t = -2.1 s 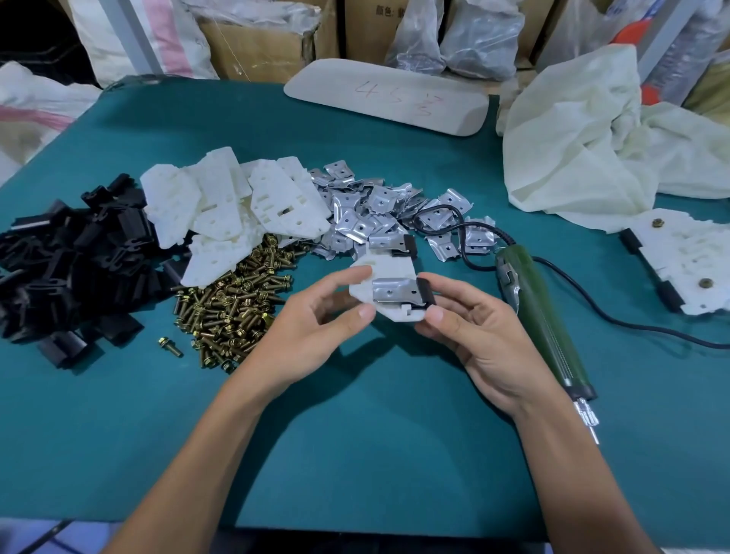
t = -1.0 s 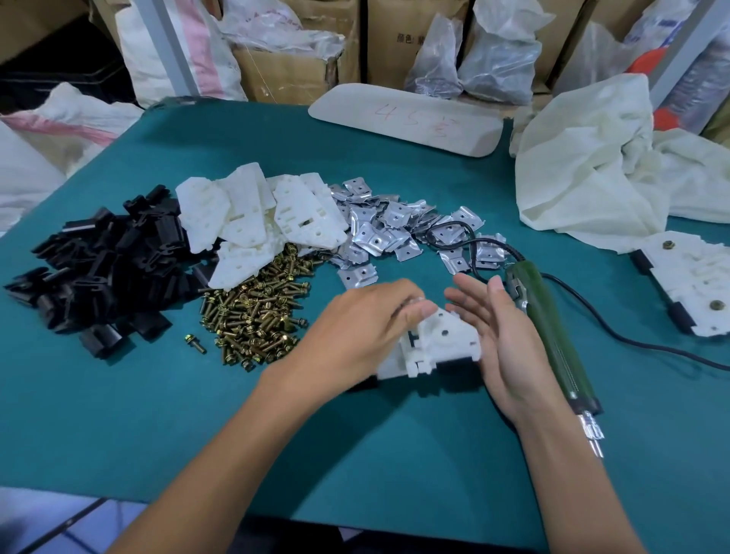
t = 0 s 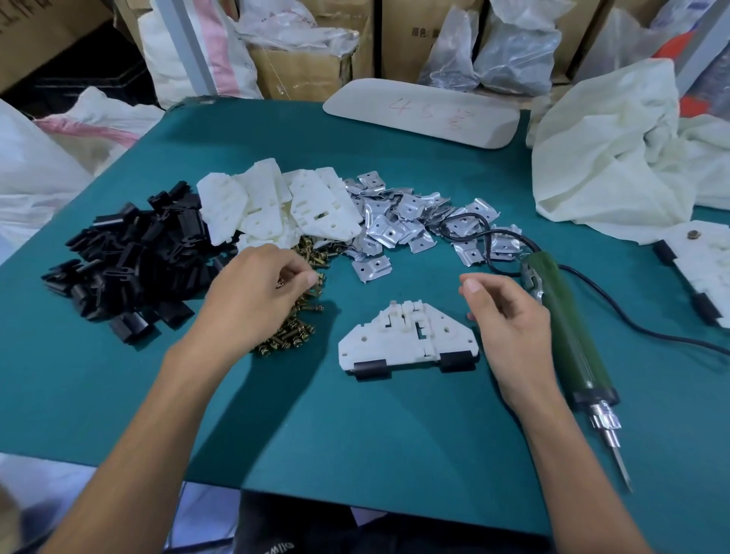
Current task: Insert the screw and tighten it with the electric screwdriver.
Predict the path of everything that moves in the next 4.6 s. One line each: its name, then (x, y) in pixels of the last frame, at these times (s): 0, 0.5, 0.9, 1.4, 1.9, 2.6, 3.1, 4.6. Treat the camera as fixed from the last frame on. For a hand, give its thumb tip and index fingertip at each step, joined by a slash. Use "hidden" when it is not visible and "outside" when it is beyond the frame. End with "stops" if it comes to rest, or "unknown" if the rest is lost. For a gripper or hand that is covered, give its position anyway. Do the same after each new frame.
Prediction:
brass screw: hidden (456, 299) (448, 327) stops
green electric screwdriver: (569, 331) (569, 331) (569, 331) (569, 331) (569, 331) (568, 332) (632, 319) (564, 164)
left hand: (315, 272)/(314, 283) (380, 299)/(382, 301) (323, 299)/(332, 288) (354, 322)/(357, 312) (379, 340)/(376, 323) (384, 351)/(380, 298) (437, 365)/(413, 289) (438, 365)/(415, 293)
right hand: (468, 284)/(461, 281) (467, 299)/(464, 286) (457, 319)/(447, 314) (454, 325)/(443, 317) (446, 330)/(446, 328) (538, 311)/(566, 287) (583, 327)/(592, 313) (485, 181)/(505, 194)

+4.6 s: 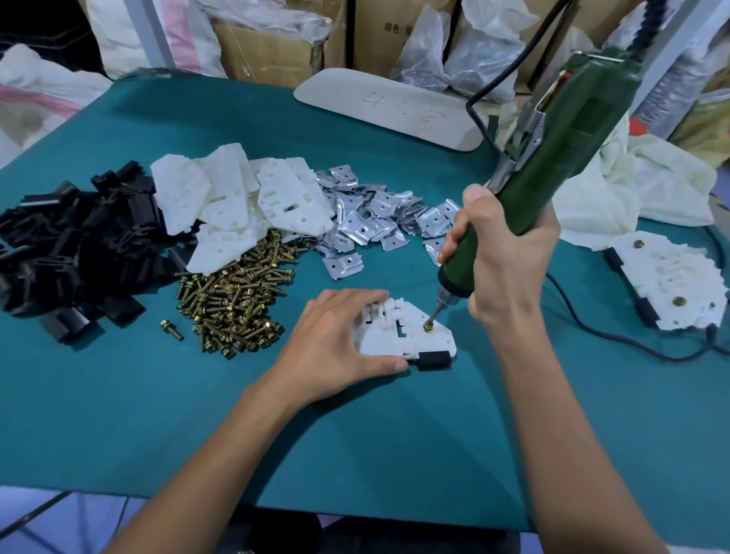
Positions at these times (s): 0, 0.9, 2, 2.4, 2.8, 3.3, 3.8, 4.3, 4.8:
white plastic plate with clips and brackets: (390, 334) (390, 333) (389, 344) (397, 348) (394, 343) (392, 343) stops
brass screw: (428, 327) (428, 329) (410, 309) hidden hidden hidden hidden hidden hidden
green electric screwdriver: (542, 171) (531, 182) (621, 154) (630, 170) (585, 176) (558, 180) (549, 180) (546, 184) (575, 183)
left hand: (410, 365)/(387, 292) (410, 365)/(388, 291) (415, 348)/(379, 296) (431, 385)/(398, 306) (412, 369)/(396, 306) stops
right hand: (464, 183)/(483, 197) (458, 196)/(471, 210) (536, 153)/(544, 178) (532, 170)/(546, 190) (497, 194)/(509, 205) (476, 196)/(494, 204) (471, 195)/(491, 200) (470, 197)/(488, 205) (511, 178)/(517, 196)

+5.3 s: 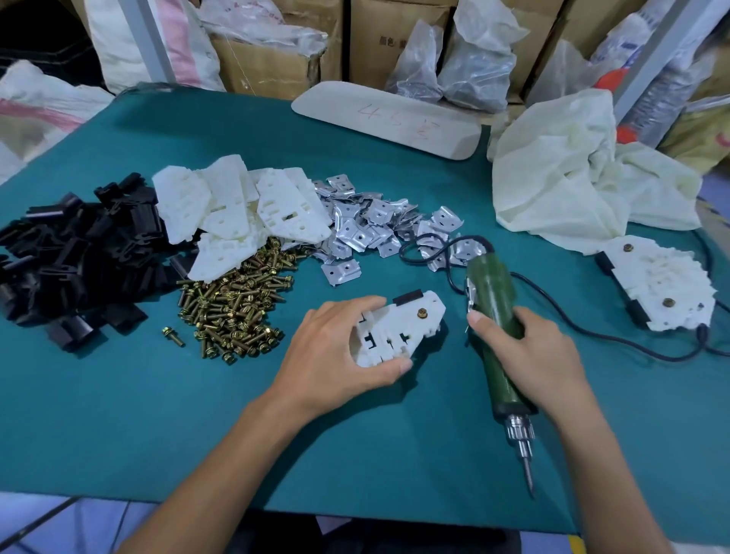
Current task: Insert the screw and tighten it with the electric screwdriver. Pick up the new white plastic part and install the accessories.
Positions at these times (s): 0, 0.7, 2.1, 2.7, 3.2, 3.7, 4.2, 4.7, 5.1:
white plastic plate with clips and brackets: (386, 334) (395, 318) (637, 274) stops
brass screw: (422, 313) (417, 277) hidden hidden hidden hidden hidden hidden hidden
green electric screwdriver: (501, 336) (503, 339) (513, 337) (533, 339) stops
white plastic plate: (289, 208) (289, 208) (289, 208) (280, 194) (398, 308) (398, 367) stops
black plastic clip: hidden hidden hidden hidden hidden hidden (138, 216) (144, 216) (134, 191)
left hand: (406, 365)/(386, 302) (382, 322)/(371, 284) (323, 244)/(321, 228) (284, 201)/(287, 191) (386, 326)/(393, 318) (172, 224)/(182, 201) (150, 230)/(138, 200) (150, 232)/(147, 199) (159, 211)/(141, 175)
right hand: (467, 312)/(491, 340) (409, 322)/(400, 308) (499, 374)/(498, 304) (406, 296)/(406, 269) (445, 278)/(433, 279) (377, 337)/(382, 293) (380, 333)/(386, 295) (386, 325)/(393, 288) (397, 308)/(402, 281)

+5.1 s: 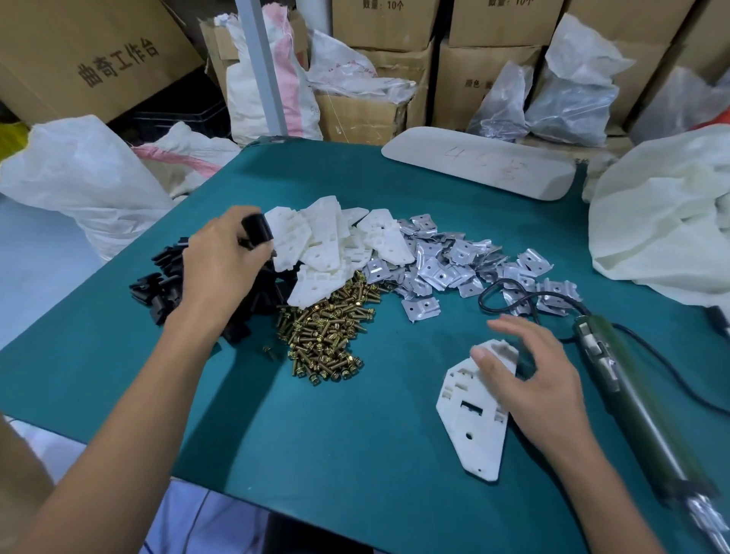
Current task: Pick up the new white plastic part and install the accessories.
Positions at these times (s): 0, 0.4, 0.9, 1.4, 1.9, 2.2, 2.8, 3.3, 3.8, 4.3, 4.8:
white plastic plate: (477, 409) (483, 414) (483, 414) (476, 391) (471, 388) (473, 389) (470, 398) (463, 383) (450, 363) (458, 372) (465, 393)
black plastic clip: (257, 230) (470, 349) (528, 334) (527, 339) (502, 348) (488, 345) (485, 341) (482, 338) (458, 313) (473, 327) (480, 350)
black plastic clip: hidden (455, 367) (428, 320) (423, 319) (423, 319) (423, 319) (415, 321) (457, 271) (493, 401) (484, 417) (494, 428)
left hand: (273, 246)/(264, 217) (472, 370)/(486, 318) (425, 320)/(428, 308) (497, 380)/(471, 330) (477, 360)/(471, 320) (483, 362)/(475, 321) (486, 360)/(469, 345) (477, 351)/(464, 330) (456, 330)/(441, 321) (466, 343)/(452, 328) (439, 318)/(437, 303)
right hand: (479, 353)/(485, 325) (474, 353)/(489, 324) (524, 331)/(535, 320) (542, 337)/(535, 317) (507, 346)/(493, 326) (493, 338)/(499, 325) (406, 326)/(408, 307) (468, 267)/(454, 254) (498, 402)/(478, 376) (482, 379)/(490, 360) (505, 336)/(502, 334)

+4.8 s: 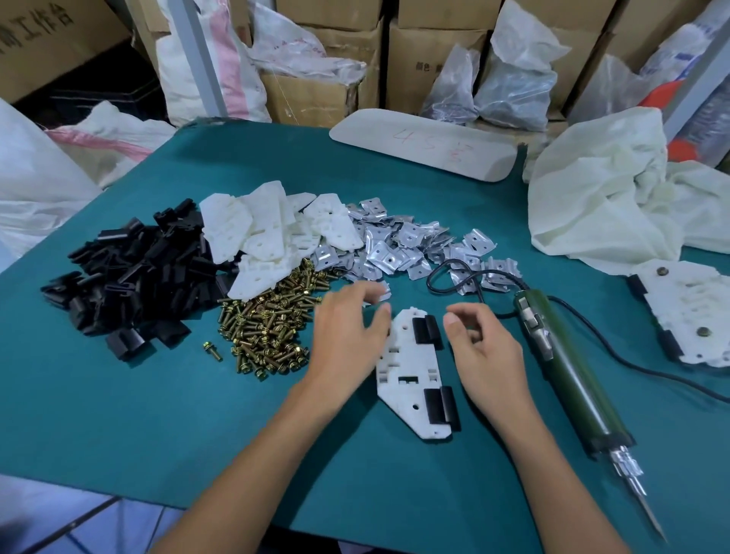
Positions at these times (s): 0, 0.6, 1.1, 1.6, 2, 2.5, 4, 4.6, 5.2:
white plastic plate: (413, 375) (413, 375) (413, 375) (413, 375) (413, 375) (413, 375) (413, 375) (414, 358) (406, 361)
black plastic clip: (427, 331) (427, 331) (427, 331) (427, 331) (427, 331) (427, 331) (427, 331) (451, 316) (446, 319)
black plastic clip: (441, 407) (441, 407) (441, 407) (441, 407) (441, 407) (441, 407) (441, 407) (432, 403) (421, 407)
silver metal bracket: (378, 296) (377, 296) (366, 316) (370, 329) (368, 328) (372, 314) (415, 324) (431, 311) (426, 315)
left hand: (386, 302)/(384, 287) (376, 298)/(363, 257) (361, 310)/(352, 269) (370, 311)/(371, 269) (366, 302)/(369, 266) (350, 286)/(366, 244) (410, 338)/(412, 274) (422, 320)/(420, 332) (411, 318)/(412, 336)

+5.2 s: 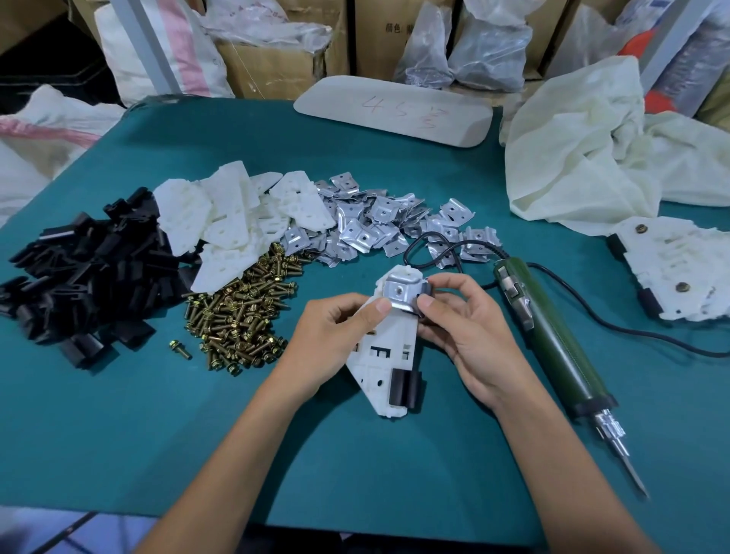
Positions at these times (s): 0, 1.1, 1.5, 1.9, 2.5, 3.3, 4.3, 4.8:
white plastic plate: (386, 343) (391, 349) (391, 349) (391, 349) (391, 349) (395, 350) (385, 263) (386, 265)
black plastic clip: (424, 296) (421, 305) (421, 305) (421, 305) (421, 305) (416, 304) (421, 221) (426, 224)
black plastic clip: (404, 388) (417, 378) (417, 378) (417, 378) (417, 378) (427, 370) (420, 302) (420, 307)
silver metal bracket: (403, 294) (397, 298) (397, 298) (397, 298) (397, 298) (392, 301) (398, 215) (399, 218)
silver metal bracket: hidden hidden (385, 239) (363, 280) (360, 348) (399, 376) (396, 306) (394, 311)
left hand: (387, 298)/(390, 317) (364, 248)/(374, 227) (378, 262)/(383, 223) (362, 295)/(345, 268) (347, 368)/(337, 331) (391, 399)/(378, 358) (387, 323)/(376, 293) (384, 320)/(386, 290)
right hand: (416, 298)/(425, 285) (427, 287)/(434, 280) (430, 286)/(436, 281) (433, 283)/(434, 280) (454, 327)/(446, 329) (417, 377)/(425, 369) (418, 310)/(416, 288) (408, 317)/(413, 292)

